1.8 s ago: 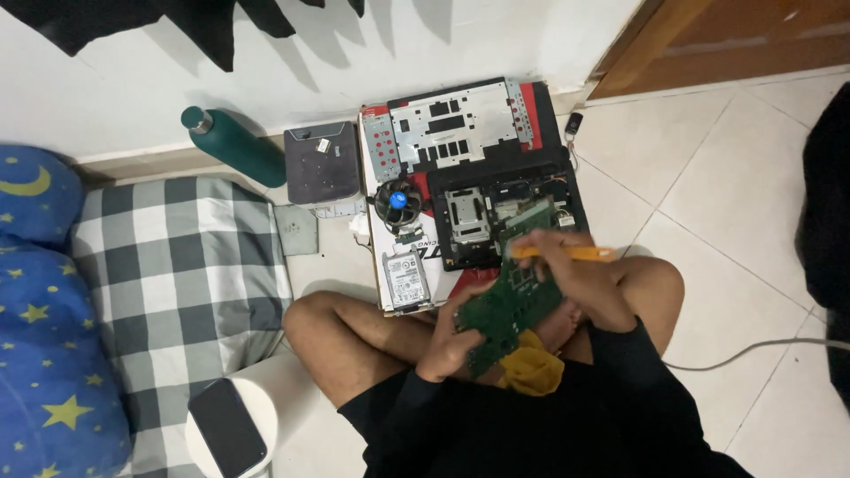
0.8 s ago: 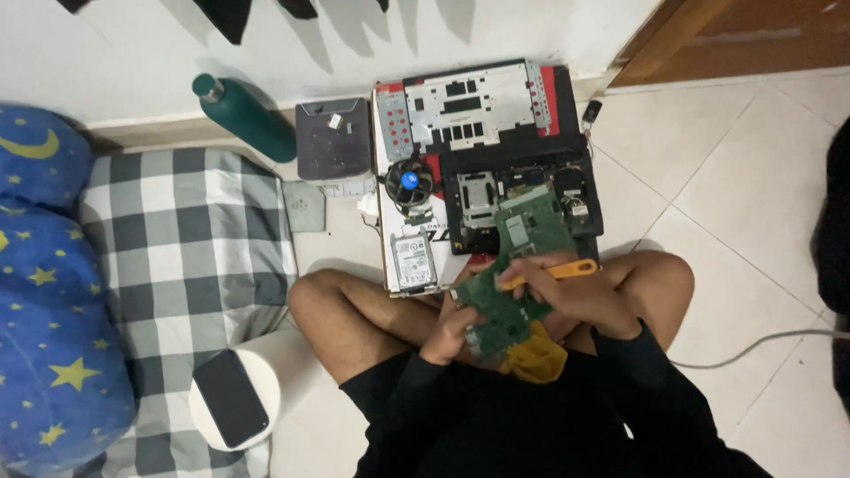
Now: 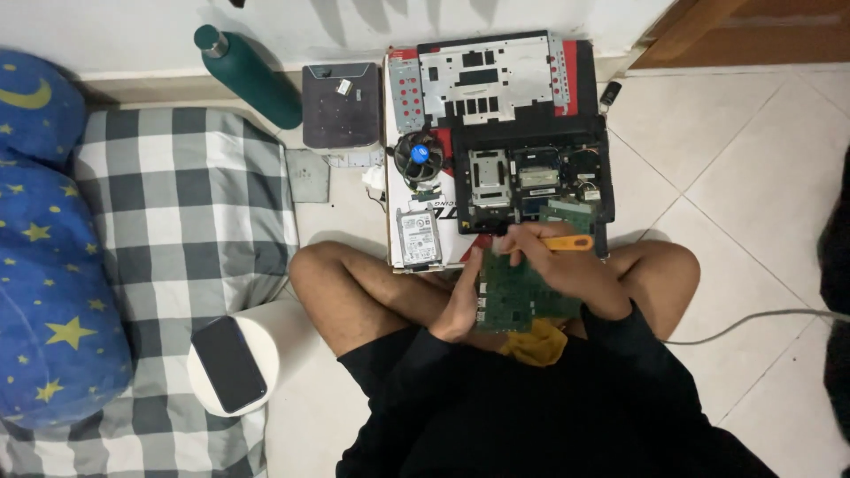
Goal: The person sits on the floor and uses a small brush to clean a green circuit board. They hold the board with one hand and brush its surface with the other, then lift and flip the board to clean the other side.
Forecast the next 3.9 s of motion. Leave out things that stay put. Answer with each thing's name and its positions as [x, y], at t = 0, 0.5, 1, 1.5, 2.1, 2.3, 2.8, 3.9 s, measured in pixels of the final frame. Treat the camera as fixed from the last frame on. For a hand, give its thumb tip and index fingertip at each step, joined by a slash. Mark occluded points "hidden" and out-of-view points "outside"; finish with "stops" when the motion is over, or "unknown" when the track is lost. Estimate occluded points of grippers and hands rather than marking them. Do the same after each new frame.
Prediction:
green circuit board: [531, 276] [533, 254] [522, 238] [511, 218] [510, 218] [514, 217] [519, 220] [522, 229]
small orange-handled brush: [545, 244] [519, 286] [534, 262] [574, 250] [579, 263] [591, 255] [576, 257] [600, 211]
left hand: [479, 254]/[496, 251] [464, 231]/[495, 242] [452, 225]/[485, 231] [421, 222]/[453, 222] [500, 278]/[486, 235] [505, 279]/[488, 229] [485, 293]/[490, 236] [502, 296]/[503, 243]
right hand: [510, 225]/[500, 252] [487, 275]/[480, 298] [501, 258]/[493, 279] [543, 233]/[530, 248] [546, 240]/[523, 254] [560, 223]/[541, 241] [533, 236]/[522, 257] [562, 190]/[543, 202]

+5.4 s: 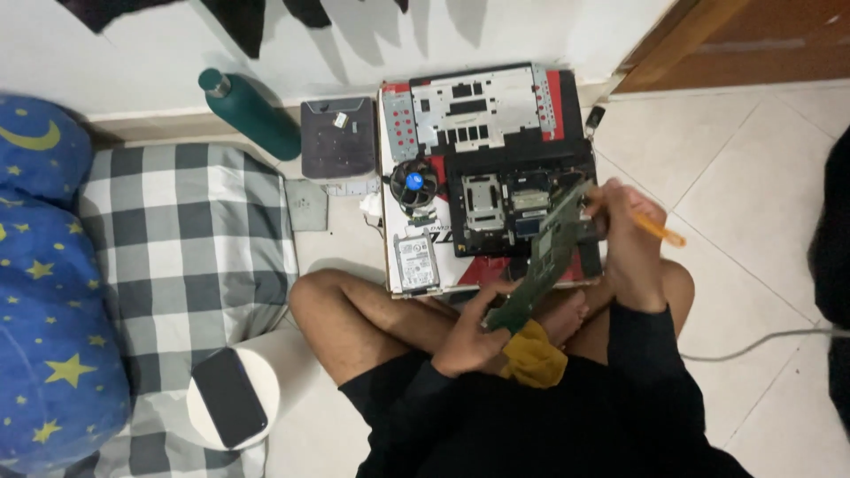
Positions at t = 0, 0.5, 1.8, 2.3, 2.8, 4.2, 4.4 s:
green circuit board: [545, 260] [529, 266] [522, 261] [520, 250] [521, 258] [509, 253] [510, 255]
small orange-handled brush: [637, 218] [590, 258] [604, 242] [563, 279] [607, 244] [593, 259] [607, 258]
left hand: [505, 331]/[518, 283] [499, 320]/[507, 277] [498, 326]/[498, 277] [498, 318]/[493, 270] [503, 322]/[500, 274] [486, 315]/[480, 270] [470, 323]/[475, 273]
right hand: [609, 182]/[588, 198] [540, 235]/[532, 252] [575, 209]/[553, 223] [515, 259]/[507, 278] [570, 214]/[549, 233] [550, 241]/[537, 252] [579, 222]/[564, 229]

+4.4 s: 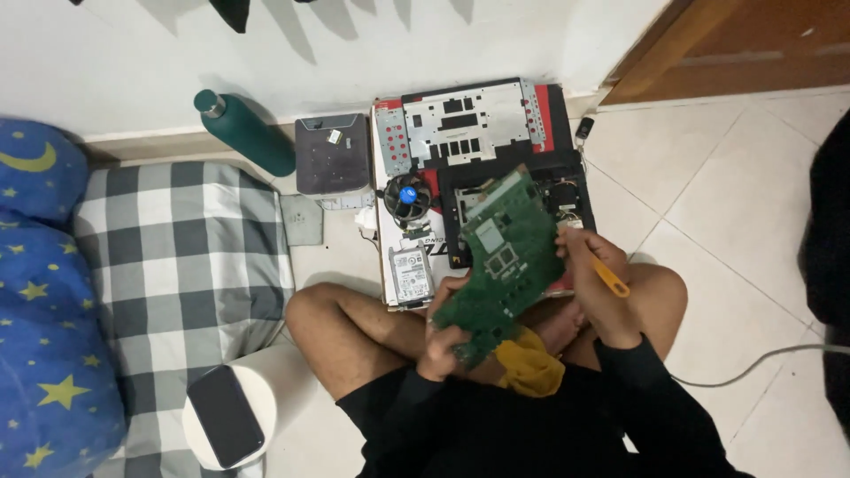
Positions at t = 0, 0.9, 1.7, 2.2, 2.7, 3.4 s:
green circuit board: [502, 266] [496, 258] [487, 257] [486, 257] [472, 246] [518, 298]
small orange-handled brush: [598, 267] [566, 285] [589, 264] [565, 287] [506, 331] [517, 321]
left hand: [465, 335]/[468, 285] [458, 332]/[461, 275] [454, 335]/[454, 279] [455, 328]/[454, 279] [442, 298]/[454, 273] [453, 271]/[480, 263]
right hand: [569, 232]/[555, 239] [529, 322]/[518, 274] [545, 236]/[535, 245] [524, 254]/[511, 264] [466, 319]/[464, 338] [478, 332]/[477, 338]

